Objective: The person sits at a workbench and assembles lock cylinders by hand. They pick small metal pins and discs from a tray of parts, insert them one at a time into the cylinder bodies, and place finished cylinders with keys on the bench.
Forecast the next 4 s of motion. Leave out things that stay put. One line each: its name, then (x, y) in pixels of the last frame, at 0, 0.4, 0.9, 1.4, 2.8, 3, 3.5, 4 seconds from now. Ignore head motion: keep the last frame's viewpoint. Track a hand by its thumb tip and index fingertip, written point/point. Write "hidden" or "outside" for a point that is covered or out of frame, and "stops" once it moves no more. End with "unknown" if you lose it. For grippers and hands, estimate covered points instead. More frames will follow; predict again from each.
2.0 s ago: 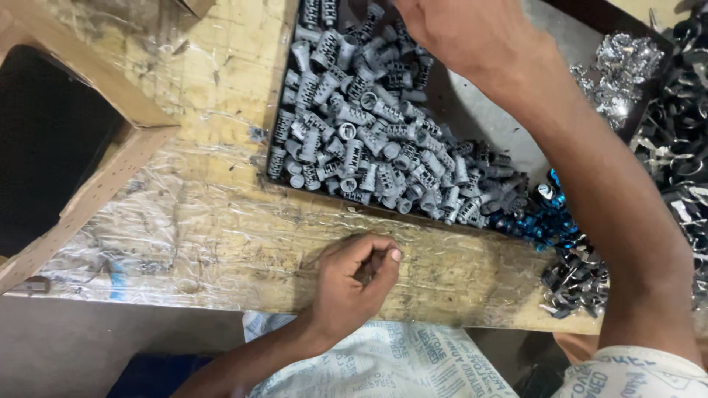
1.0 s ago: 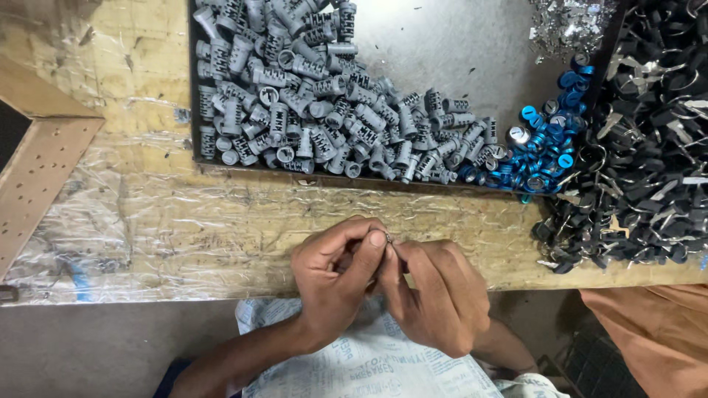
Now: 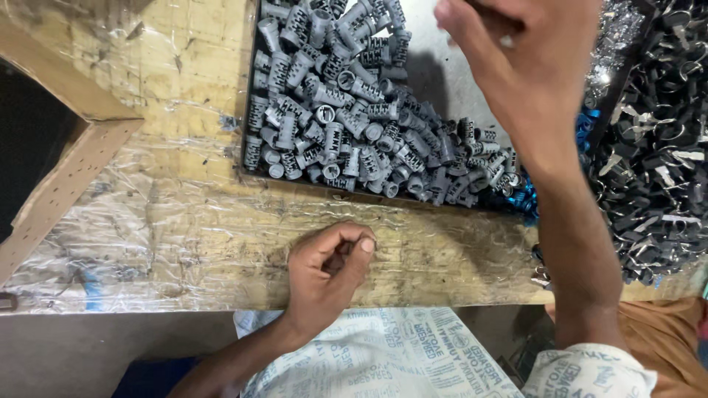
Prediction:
grey lock cylinder: hidden (459, 80) (417, 257) (401, 262) (373, 240) (405, 258) (386, 263) (370, 268)
blue metal cap: hidden hidden hidden hidden (501, 133) (413, 257) (395, 264) (379, 271)
left hand: (369, 245)/(372, 251) (370, 238)/(378, 245) (399, 249)/(404, 258) (393, 269)/(389, 269) (366, 241)/(371, 232) (398, 263)/(398, 256) (382, 317)/(393, 297) (380, 270)/(377, 259)
right hand: (445, 8)/(450, 7) (453, 81)/(452, 61) (414, 264)/(428, 245) (401, 273)/(418, 262) (506, 131)/(507, 133) (421, 258)/(429, 245) (374, 316)/(399, 302) (516, 255)/(538, 250)

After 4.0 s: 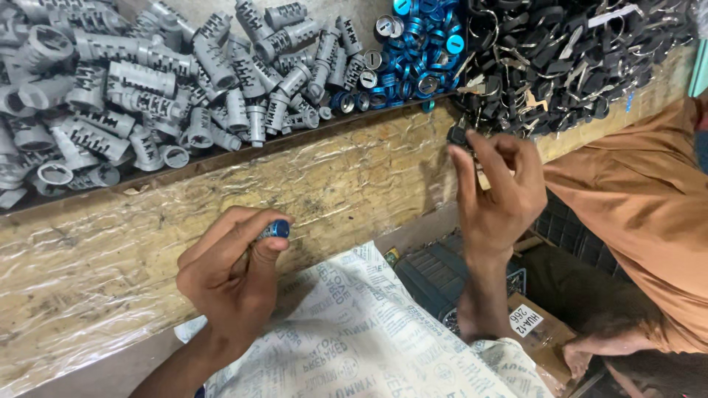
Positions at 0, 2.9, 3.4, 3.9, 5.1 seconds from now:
left hand: (278, 229)/(277, 216) (310, 212)/(309, 215) (305, 186)/(323, 203) (281, 182)/(300, 196) (212, 204)/(218, 193)

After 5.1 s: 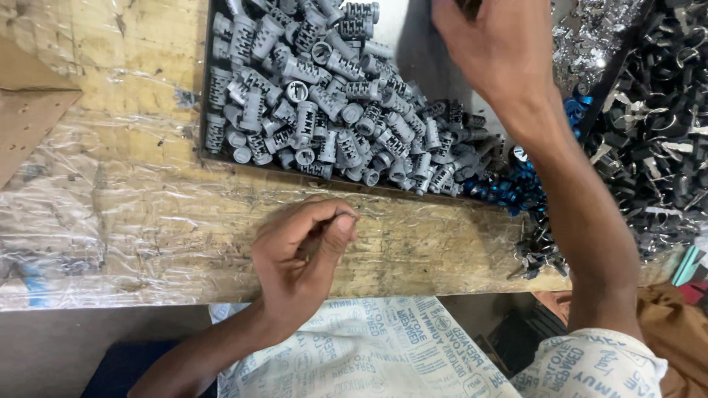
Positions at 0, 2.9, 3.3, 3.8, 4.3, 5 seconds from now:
small metal shutter piece: hidden hidden (386, 231) (388, 248) (376, 236) (361, 235)
left hand: (350, 221)/(354, 214) (363, 218)/(365, 218) (365, 231)/(382, 228) (370, 248)/(384, 241) (364, 231)/(372, 228) (354, 220)/(367, 231)

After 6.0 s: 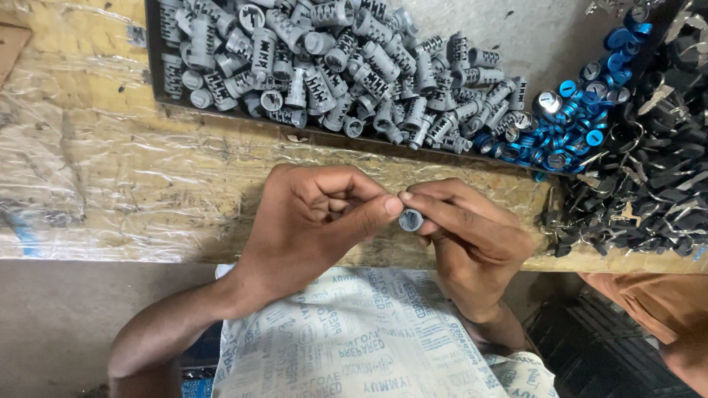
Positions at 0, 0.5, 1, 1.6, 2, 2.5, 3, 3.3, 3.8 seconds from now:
grey lock cylinder: (410, 219) (401, 218) (389, 225) (379, 207) (381, 206) (401, 226) (392, 264) (387, 236) (365, 212)
blue metal cap: hidden hidden hidden hidden (549, 51) (417, 221) (399, 265) (396, 240) (378, 218)
black-headed key: hidden hidden (553, 221) (553, 221) (553, 221) (553, 221) (553, 221) (553, 221) (437, 238)
left hand: (389, 208)/(395, 212) (387, 215)/(375, 228) (391, 229)/(388, 219) (379, 209)/(376, 203) (380, 207)/(377, 200) (394, 233)/(391, 219) (399, 273)/(413, 264) (389, 236)/(403, 228) (376, 224)/(385, 212)
right hand: (443, 224)/(414, 192) (434, 222)/(412, 197) (372, 235)/(404, 224) (576, 55)/(586, 52) (566, 61)/(580, 72) (418, 229)/(429, 218) (395, 277)/(412, 275) (489, 238)/(525, 222) (464, 229)/(453, 215)

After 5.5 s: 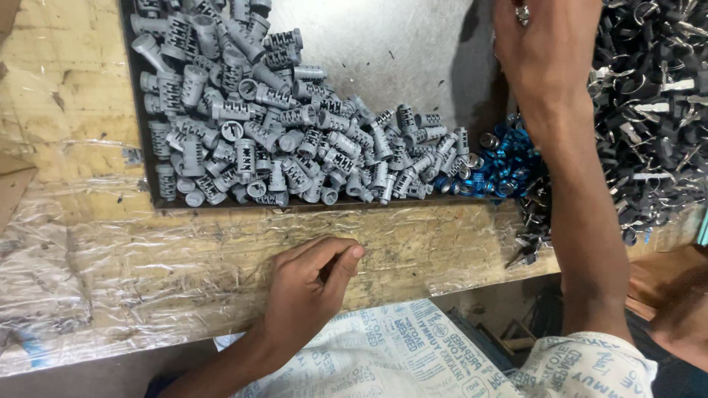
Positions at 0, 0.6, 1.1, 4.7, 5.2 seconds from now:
left hand: (361, 254)/(358, 254) (354, 243)/(361, 242) (342, 241)/(343, 240) (348, 232)/(344, 236) (356, 235)/(350, 241)
right hand: (515, 1)/outside (398, 175)/(385, 161) outside outside unknown

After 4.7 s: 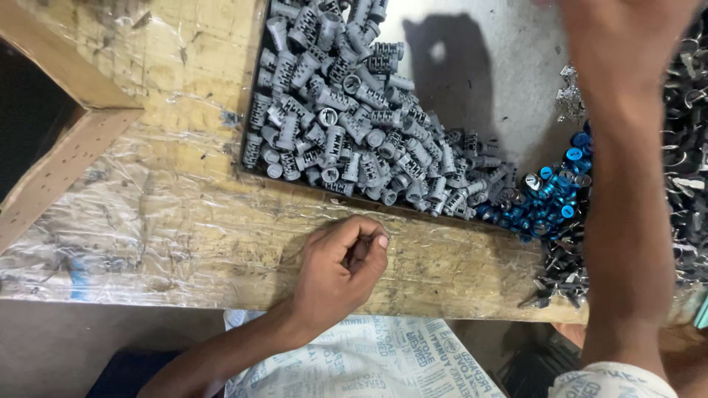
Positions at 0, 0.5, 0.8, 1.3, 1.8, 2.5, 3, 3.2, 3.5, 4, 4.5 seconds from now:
grey lock cylinder: hidden hidden hidden hidden hidden hidden hidden (406, 11) (436, 176) (419, 266) (410, 264)
left hand: (385, 241)/(380, 244) (391, 245)/(385, 249) (371, 241)/(370, 243) (361, 249)/(372, 254) (358, 258)/(368, 255) (371, 252)/(376, 242) (373, 252)/(376, 254) (372, 252)/(374, 255) (371, 245)/(382, 255) (402, 259)/(407, 268) (400, 260)/(393, 269)

